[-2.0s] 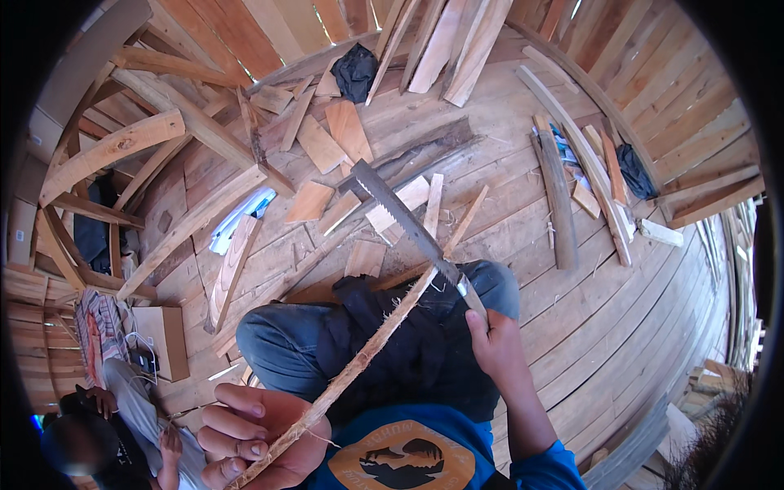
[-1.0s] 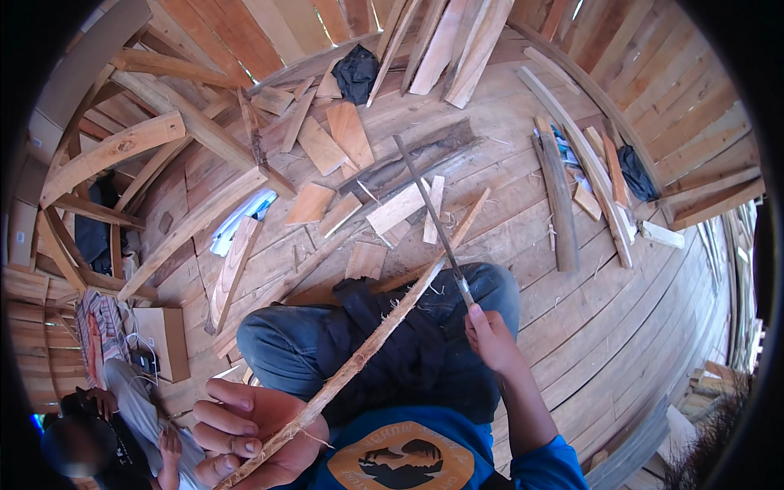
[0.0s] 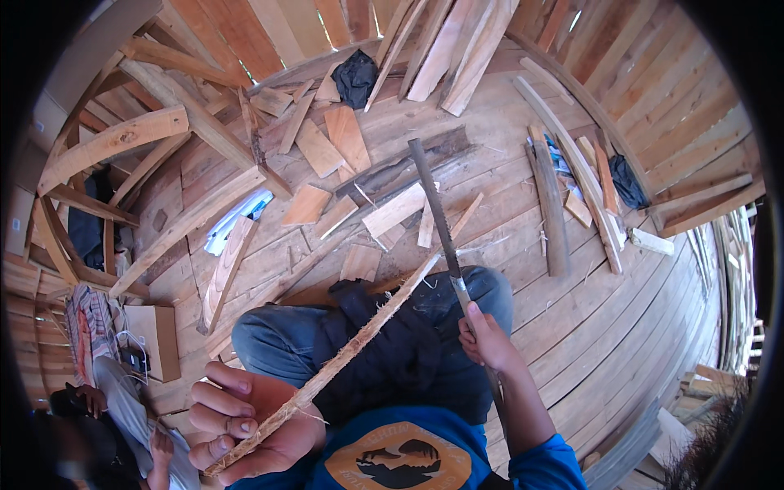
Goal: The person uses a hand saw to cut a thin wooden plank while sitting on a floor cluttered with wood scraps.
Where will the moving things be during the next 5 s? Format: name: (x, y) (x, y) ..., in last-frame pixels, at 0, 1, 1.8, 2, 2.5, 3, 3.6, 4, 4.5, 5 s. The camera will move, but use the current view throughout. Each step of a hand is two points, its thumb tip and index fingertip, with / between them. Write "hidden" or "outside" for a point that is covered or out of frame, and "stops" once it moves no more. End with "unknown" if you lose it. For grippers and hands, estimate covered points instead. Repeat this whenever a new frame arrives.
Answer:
hand saw with long handle: (452, 263) (454, 266) (461, 257) (419, 293) (466, 246) (418, 255) (420, 254) (434, 259) (420, 273) (433, 252)
thin tapered wooden plank: (358, 342) (358, 337) (366, 321) (370, 318) (369, 321) (355, 305) (361, 300) (368, 312) stops
left hand: (226, 489)/(246, 447) (228, 488)/(242, 443) (218, 479)/(234, 441) (213, 474)/(234, 438) (217, 480)/(236, 443) (179, 440)/(202, 408) (182, 448)/(185, 407) (199, 464)/(212, 434) (208, 471)/(204, 447) (201, 468)/(196, 444)
right hand: (468, 303)/(474, 343) (465, 308)/(465, 344) (475, 293)/(476, 333) (442, 330)/(449, 354) (480, 277)/(491, 300) (444, 287)/(459, 311) (447, 287)/(465, 310) (458, 285)/(478, 310) (450, 307)/(473, 328) (457, 287)/(478, 307)

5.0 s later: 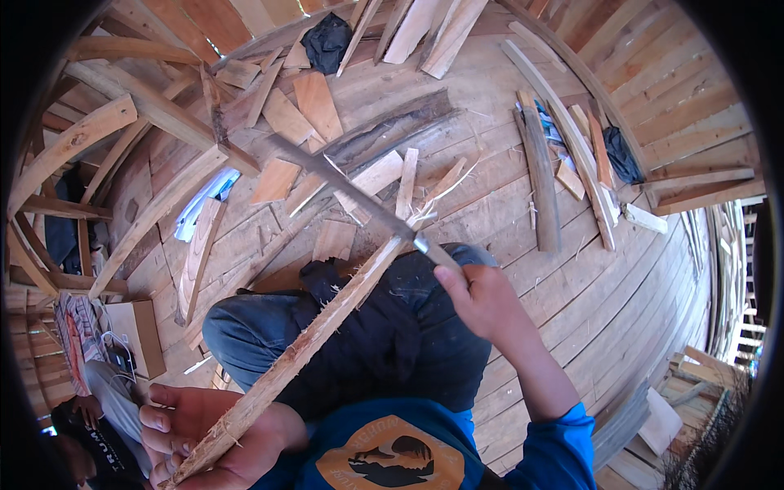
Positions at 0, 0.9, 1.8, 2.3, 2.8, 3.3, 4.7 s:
hand saw with long handle: (407, 233) (458, 219) (390, 238) (379, 216) (361, 235) (437, 209) (404, 316)
thin tapered wooden plank: (331, 317) (324, 315) (319, 298) (301, 280) (304, 305) (317, 306) (365, 331)
left hand: outside/(167, 476) (170, 485)/(160, 462) (160, 477)/(128, 420) (134, 425)/(115, 379) (152, 446)/(137, 390) (158, 455)/(147, 420) outside/(242, 476)
right hand: (435, 274)/(460, 292) (457, 252)/(475, 283) (426, 272)/(449, 301) (416, 248)/(444, 276) (411, 261)/(441, 285) (453, 238)/(468, 271) (431, 348)/(442, 359)

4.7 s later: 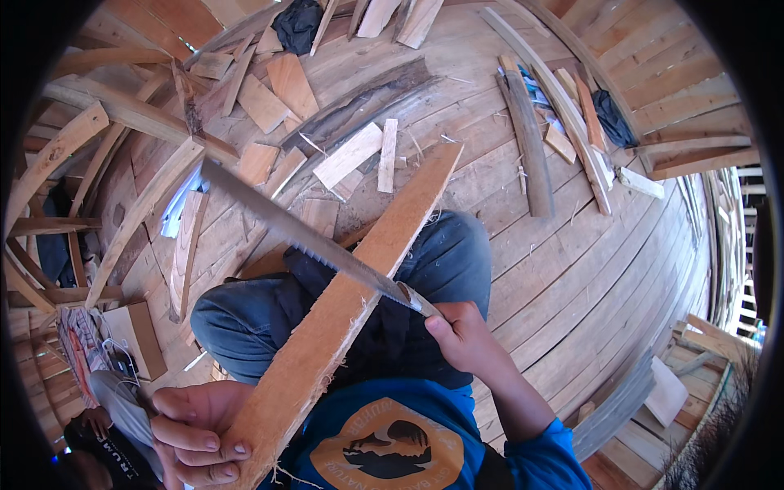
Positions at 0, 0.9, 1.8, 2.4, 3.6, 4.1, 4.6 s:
hand saw with long handle: (390, 289) (426, 251) (424, 215) (420, 202) (396, 211) (420, 200) (402, 208)
thin tapered wooden plank: (345, 306) (336, 317) (319, 306) (309, 293) (302, 274) (318, 286) (319, 280)
left hand: outside/(227, 466) (228, 469)/(239, 456) (212, 488)/(212, 435) (201, 471)/(205, 415) (163, 448)/(179, 401) (189, 471)/(201, 420) (189, 472)/(201, 419)
right hand: (419, 321)/(434, 333) (436, 297)/(450, 316) (434, 259)/(447, 287) (437, 239)/(455, 264) (431, 241)/(436, 244) (449, 230)/(462, 246) (435, 236)/(449, 254)

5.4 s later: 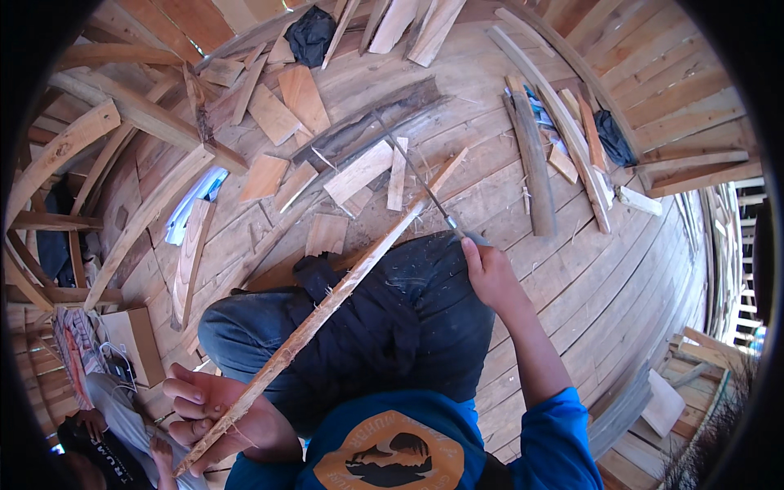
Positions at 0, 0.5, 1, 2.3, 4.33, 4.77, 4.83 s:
hand saw with long handle: (443, 213) (408, 223) (392, 238) (393, 246) (429, 240) stops
thin tapered wooden plank: (331, 303) (313, 298) (325, 326) (343, 273) (344, 287) stops
left hand: (198, 478)/(213, 433) (184, 459)/(198, 414) (217, 470)/(223, 420) (186, 459)/(194, 410) (202, 462)/(209, 415) stops
right hand: (460, 240)/(469, 263) (437, 250)/(448, 268) (431, 264)/(447, 283) (430, 271)/(441, 291) (449, 269)/(451, 289) stops

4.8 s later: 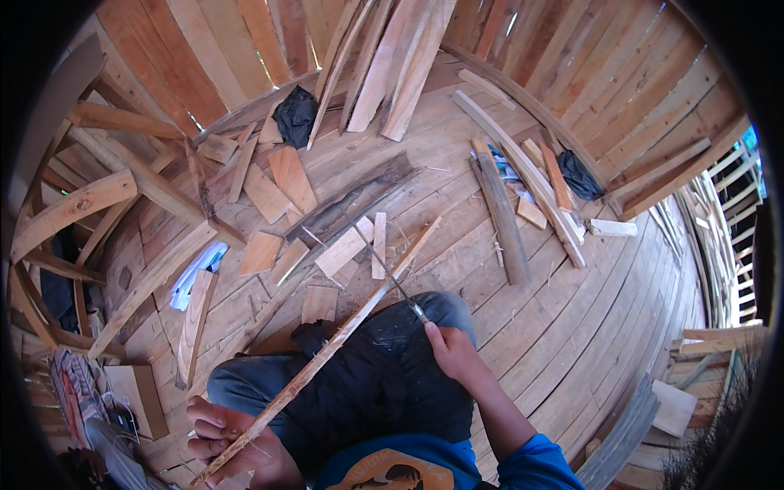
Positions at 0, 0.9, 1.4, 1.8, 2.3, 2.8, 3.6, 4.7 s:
hand saw with long handle: (410, 303) (414, 304) (408, 317) (382, 304) (378, 342) (396, 324) (408, 327) (401, 359)
thin tapered wooden plank: (333, 344) (324, 358) (330, 358) (321, 360) (323, 373) (331, 380) (328, 385) (377, 388)
left hand: (214, 484)/(223, 448) (225, 486)/(234, 450) outside/(236, 457) outside/(228, 452) (240, 482)/(250, 456) (260, 465)/(261, 462) (247, 480)/(249, 455) outside
right hand: (428, 324)/(433, 342) (429, 326)/(437, 344) (427, 340)/(436, 359) (406, 333)/(419, 349) (407, 365)/(423, 379) (416, 353)/(427, 370) (422, 350)/(432, 369) (433, 377)/(457, 383)

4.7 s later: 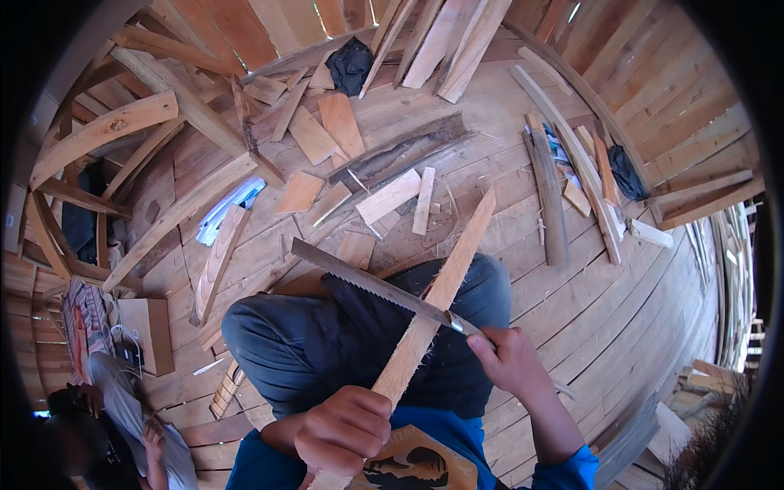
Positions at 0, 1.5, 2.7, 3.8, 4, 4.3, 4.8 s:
hand saw with long handle: (436, 315) (441, 307) (437, 285) (430, 277) (423, 299) (437, 287) (414, 320)
thin tapered wooden plank: (419, 333) (432, 339) (417, 331) (402, 330) (398, 328) (400, 322) (404, 315)
left hand: outside/(344, 451) outside/(375, 464) outside/(337, 458) (237, 474)/(315, 437) (238, 474)/(313, 434) (240, 476)/(312, 435) (245, 475)/(317, 434)
right hand: (467, 339)/(488, 351) (474, 330)/(503, 337) (467, 307)/(498, 309) (454, 312)/(482, 320) (448, 327)/(467, 343) (460, 320)/(479, 333) (452, 326)/(475, 336)

